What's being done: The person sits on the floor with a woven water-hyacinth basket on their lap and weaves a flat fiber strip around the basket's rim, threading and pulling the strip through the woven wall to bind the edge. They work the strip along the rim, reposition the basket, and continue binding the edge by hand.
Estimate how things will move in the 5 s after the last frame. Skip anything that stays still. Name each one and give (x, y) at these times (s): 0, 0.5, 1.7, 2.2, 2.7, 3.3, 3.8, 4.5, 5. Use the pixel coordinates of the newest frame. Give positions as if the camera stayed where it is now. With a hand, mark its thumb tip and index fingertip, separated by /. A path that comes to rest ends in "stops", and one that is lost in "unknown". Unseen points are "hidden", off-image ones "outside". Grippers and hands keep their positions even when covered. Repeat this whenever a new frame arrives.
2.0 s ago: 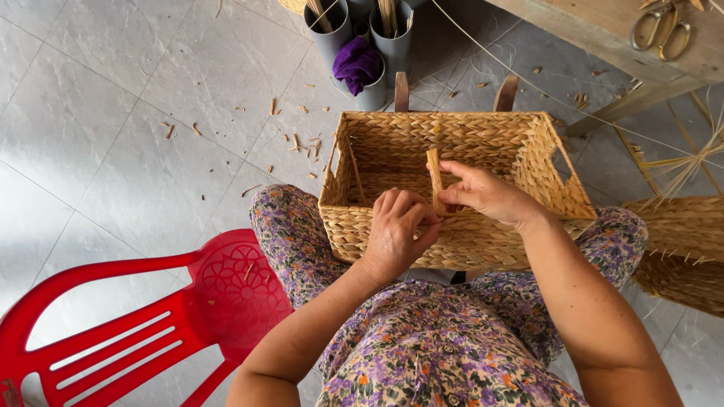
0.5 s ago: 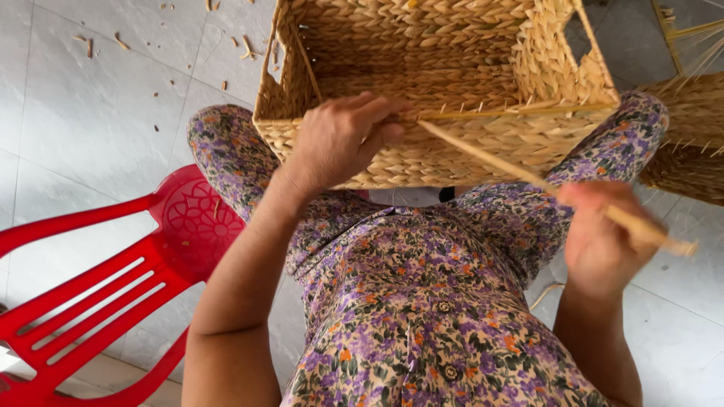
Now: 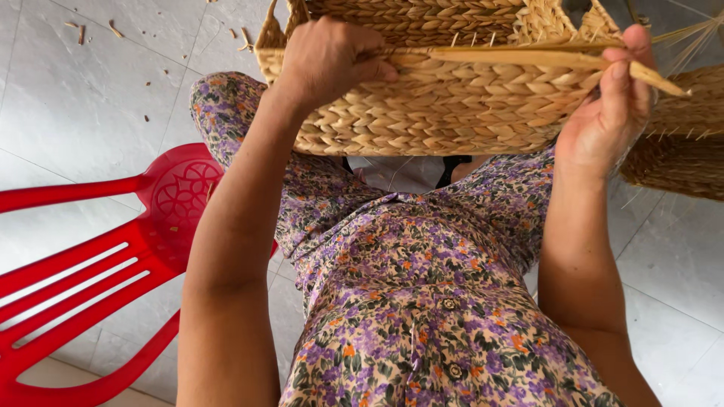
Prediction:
rectangular woven basket: (441, 66) (411, 111) (413, 81) (416, 74) (419, 74) (420, 77) (429, 80) (433, 79) (432, 72)
flat tan fiber strip: (560, 59) (553, 116) (521, 156) (541, 58) (470, 42) (457, 62) (445, 58) (466, 58) (463, 58)
right hand: (628, 43)/(623, 34) (640, 139)/(629, 114) (561, 179)/(558, 164) (604, 36)/outside outside (433, 68)/(435, 69) (433, 67)/(429, 72) (460, 77)/(463, 63) (448, 115)/(461, 106)

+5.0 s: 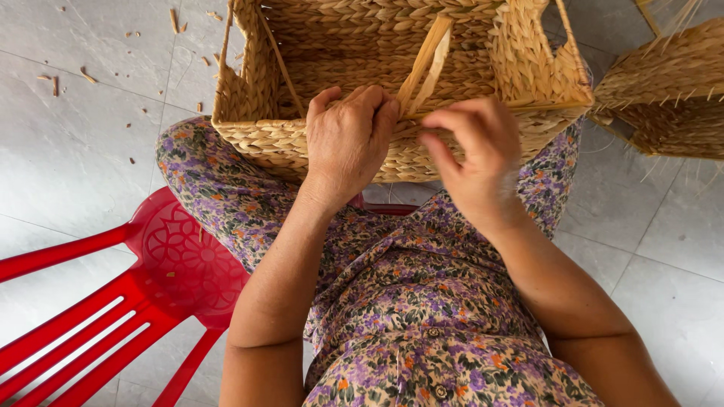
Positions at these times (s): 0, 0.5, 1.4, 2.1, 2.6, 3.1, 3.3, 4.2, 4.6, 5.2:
flat tan fiber strip: (430, 59) (408, 105) (543, 189) (484, 102) (445, 45) (437, 50) (435, 51) (450, 44) (445, 54) (422, 72)
left hand: (392, 101)/(386, 112) (396, 97)/(384, 106) (398, 121)/(403, 111) (408, 97)/(401, 96) (425, 106)/(408, 97) (421, 118)/(398, 107) (422, 118)/(394, 106) (426, 94)/(405, 102) (424, 119)/(404, 107) (414, 129)/(392, 113)
right hand: (423, 125)/(434, 114) (383, 179)/(397, 182) (524, 184)/(525, 182) unknown

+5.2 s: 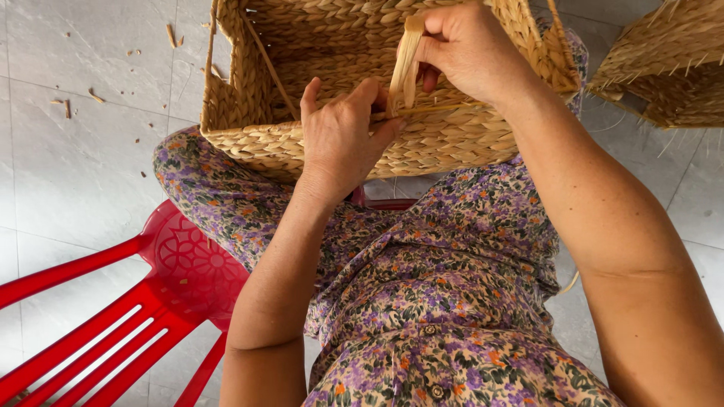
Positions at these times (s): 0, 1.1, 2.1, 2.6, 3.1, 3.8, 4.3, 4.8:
rectangular woven basket: (388, 79) (382, 67) (384, 56) (386, 55) (384, 64) (389, 66) (384, 61) (378, 61)
flat tan fiber strip: (405, 62) (397, 62) (461, 210) (394, 25) (407, 27) (396, 60) (404, 60) (407, 158)
left hand: (400, 121)/(376, 106) (384, 89)/(374, 98) (381, 103)/(389, 94) (391, 108)/(389, 86) (401, 109)/(387, 98) (398, 112)/(384, 89) (399, 87)/(387, 93) (399, 90)/(385, 97)
right hand: (411, 38)/(409, 51) (411, 134)/(415, 125) (426, 174)/(419, 168) outside outside (397, 27)/(391, 45) (415, 117)/(421, 104) (444, 153)/(430, 141)

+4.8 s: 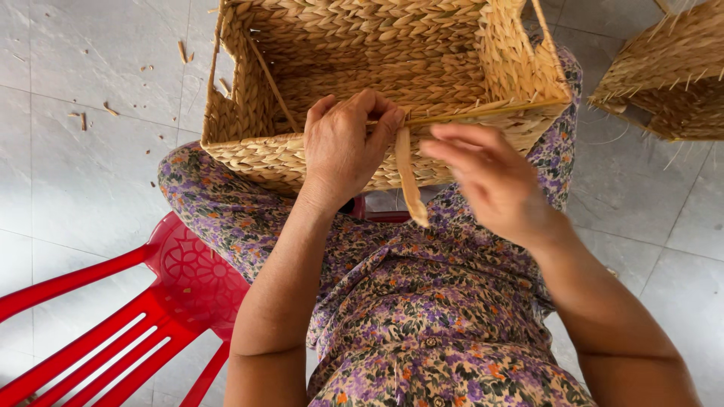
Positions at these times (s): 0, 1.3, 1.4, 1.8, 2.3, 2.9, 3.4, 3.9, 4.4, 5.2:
flat tan fiber strip: (407, 175) (405, 39) (406, 43) (424, 50) (411, 82) (412, 90) (409, 103) (436, 164) (472, 188) (426, 80)
left hand: (399, 111)/(386, 117) (409, 110)/(403, 111) (409, 109)/(406, 107) (417, 128)/(406, 119) (416, 133)/(395, 124) (404, 118)/(398, 113) (402, 108)/(394, 111) (405, 112)/(394, 117) (408, 127)/(413, 117) (425, 129)/(410, 119)
right hand: (443, 172)/(429, 160) outside outside (435, 20)/(417, 22) (414, 59)/(404, 62) (437, 89)/(434, 62) (423, 151)/(432, 147) (433, 145)/(423, 139) (449, 183)/(452, 174) (439, 51)/(436, 41)

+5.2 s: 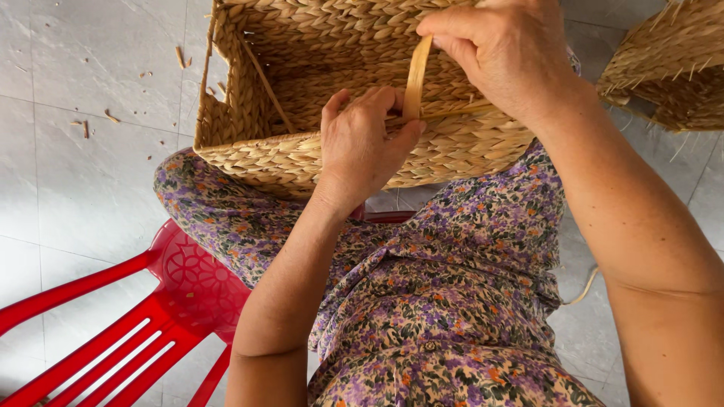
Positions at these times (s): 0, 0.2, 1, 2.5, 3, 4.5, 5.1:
flat tan fiber strip: (417, 70) (420, 74) (423, 83) (427, 166) (428, 68) (437, 107) (460, 140)
left hand: (419, 123)/(404, 113) (428, 123)/(407, 113) (424, 127)/(403, 113) (406, 120)/(425, 109) (421, 117)/(412, 113) (428, 102)/(412, 110) (427, 125)/(440, 108)
right hand: (430, 38)/(426, 27) (432, 48)/(424, 46) (438, 52)/(426, 51) (440, 202)/(444, 201) (450, 24)/(431, 22) (437, 141)/(445, 133) (484, 154)/(489, 163)

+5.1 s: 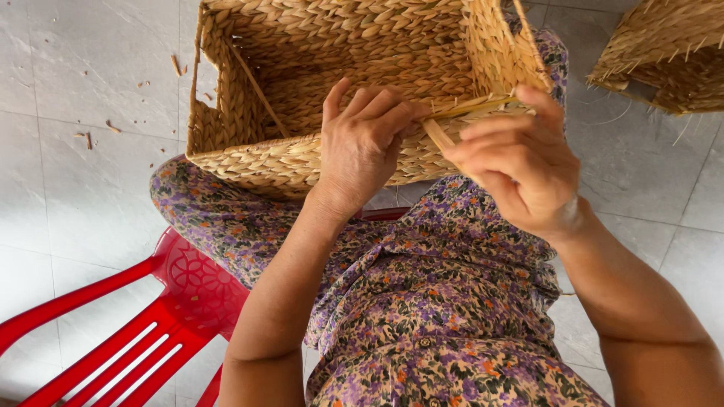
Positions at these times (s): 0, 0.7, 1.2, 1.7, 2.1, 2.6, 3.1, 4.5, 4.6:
flat tan fiber strip: (441, 138) (425, 83) (432, 89) (431, 95) (435, 95) (440, 118) (446, 112) (436, 55) (434, 63)
left hand: (411, 124)/(422, 107) (430, 118)/(416, 102) (435, 123)/(416, 105) (426, 123)/(415, 107) (425, 108)/(416, 106) (429, 106)/(409, 117) (432, 114)/(426, 107) (436, 90)/(423, 96) (436, 91)/(423, 97)
right hand: (466, 151)/(471, 160) (437, 60)/(434, 53) (442, 74)/(436, 65) (447, 80)/(442, 71) (470, 76)/(462, 62) (440, 140)/(456, 144) (464, 97)/(477, 108) (442, 26)/(429, 22) (450, 46)/(437, 44)

